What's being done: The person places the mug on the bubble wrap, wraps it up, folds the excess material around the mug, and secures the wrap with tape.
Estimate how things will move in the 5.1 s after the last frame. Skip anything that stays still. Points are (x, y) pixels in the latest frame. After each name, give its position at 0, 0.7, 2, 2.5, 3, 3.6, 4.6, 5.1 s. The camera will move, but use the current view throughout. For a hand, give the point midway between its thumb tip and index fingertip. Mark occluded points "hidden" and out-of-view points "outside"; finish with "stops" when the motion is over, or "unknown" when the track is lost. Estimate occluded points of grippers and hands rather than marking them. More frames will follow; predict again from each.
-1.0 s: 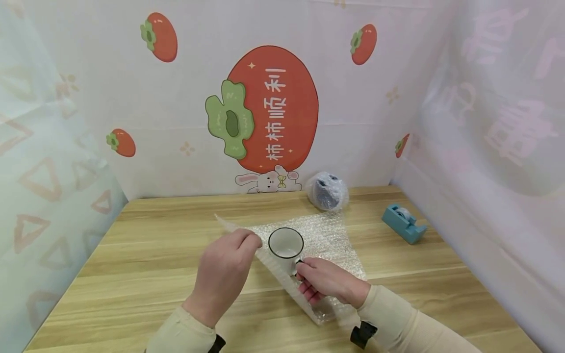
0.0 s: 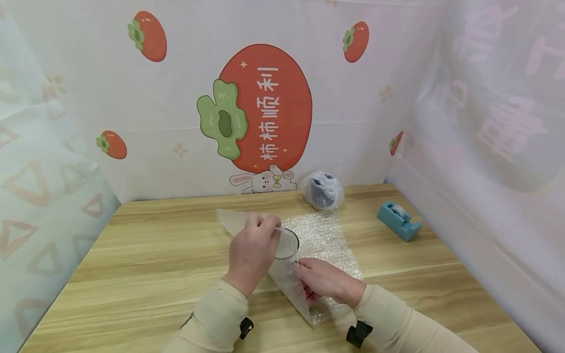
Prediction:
bubble wrap sheet: (298, 260) (299, 256) (303, 263) (303, 263) (304, 265) (302, 271) (285, 274) (283, 274)
left hand: (275, 229) (280, 239) (277, 256) (271, 259) (266, 261) (262, 263) (263, 264) (269, 261)
right hand: (288, 275) (296, 277) (331, 229) (334, 221) (330, 235) (318, 235) (287, 247) (273, 255)

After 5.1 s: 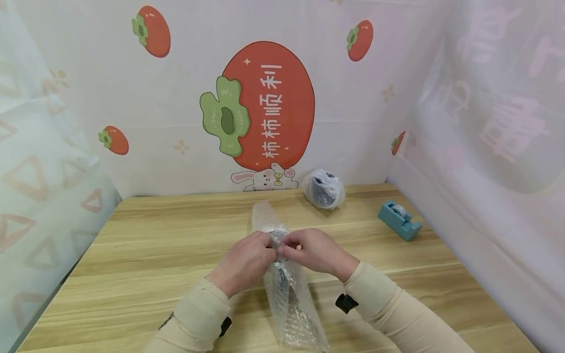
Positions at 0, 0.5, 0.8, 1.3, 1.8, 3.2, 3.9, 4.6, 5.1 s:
bubble wrap sheet: (284, 272) (284, 274) (283, 269) (284, 268) (286, 268) (285, 268) (285, 268) (284, 260) (284, 262)
right hand: (274, 253) (271, 264) (270, 269) (269, 267) (273, 262) (302, 348) (310, 334) (310, 275) (296, 282)

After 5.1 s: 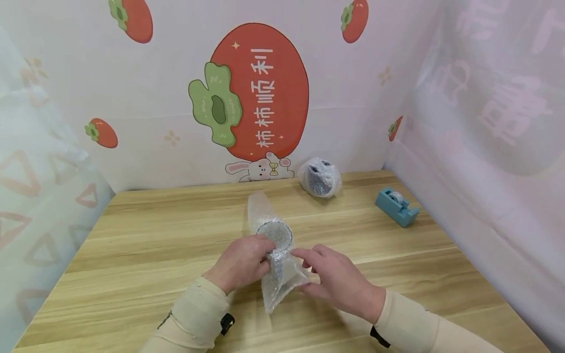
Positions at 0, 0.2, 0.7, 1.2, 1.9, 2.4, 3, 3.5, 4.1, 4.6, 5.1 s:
white mug with black rim: (276, 244) (276, 244) (275, 244) (275, 244) (280, 247) (280, 248) (276, 248) (278, 245) (279, 244) (281, 249) (277, 258)
bubble wrap sheet: (279, 255) (279, 255) (278, 255) (278, 255) (281, 253) (280, 253) (276, 251) (280, 242) (280, 241) (284, 245) (281, 251)
left hand: (262, 261) (262, 262) (259, 262) (260, 261) (266, 263) (266, 262) (263, 245) (279, 261) (278, 257) (278, 266) (270, 278)
right hand: (291, 274) (295, 281) (305, 277) (312, 287) (294, 254) (283, 241) (279, 249) (282, 249) (286, 248) (302, 223) (297, 235)

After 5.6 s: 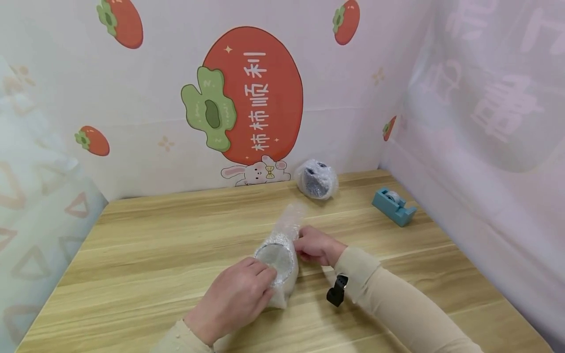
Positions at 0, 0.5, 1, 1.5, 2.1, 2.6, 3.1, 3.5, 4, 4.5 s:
bubble wrap sheet: (281, 258) (281, 257) (283, 259) (282, 259) (280, 271) (276, 272) (275, 272) (281, 270) stops
left hand: (267, 288) (268, 287) (268, 287) (269, 285) (274, 281) (274, 277) (274, 274) (280, 279) (279, 281) (279, 276)
right hand: (290, 249) (284, 230) (275, 244) (270, 234) (271, 250) (273, 258) (275, 261) (278, 273) (282, 273) (284, 272)

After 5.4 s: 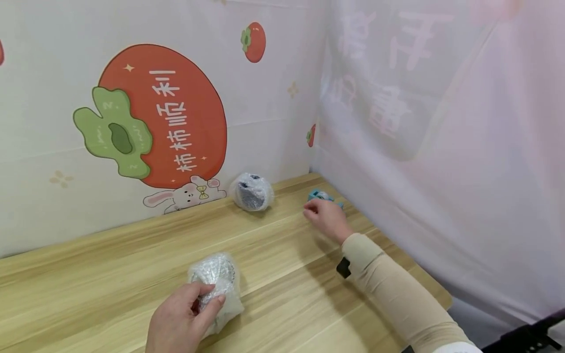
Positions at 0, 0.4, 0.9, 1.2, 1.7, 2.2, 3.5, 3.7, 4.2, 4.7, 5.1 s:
right hand: (300, 211) (334, 201) (333, 204) (334, 206) (334, 206) (333, 203) (340, 205) (340, 207) (340, 206) (340, 216) (341, 214)

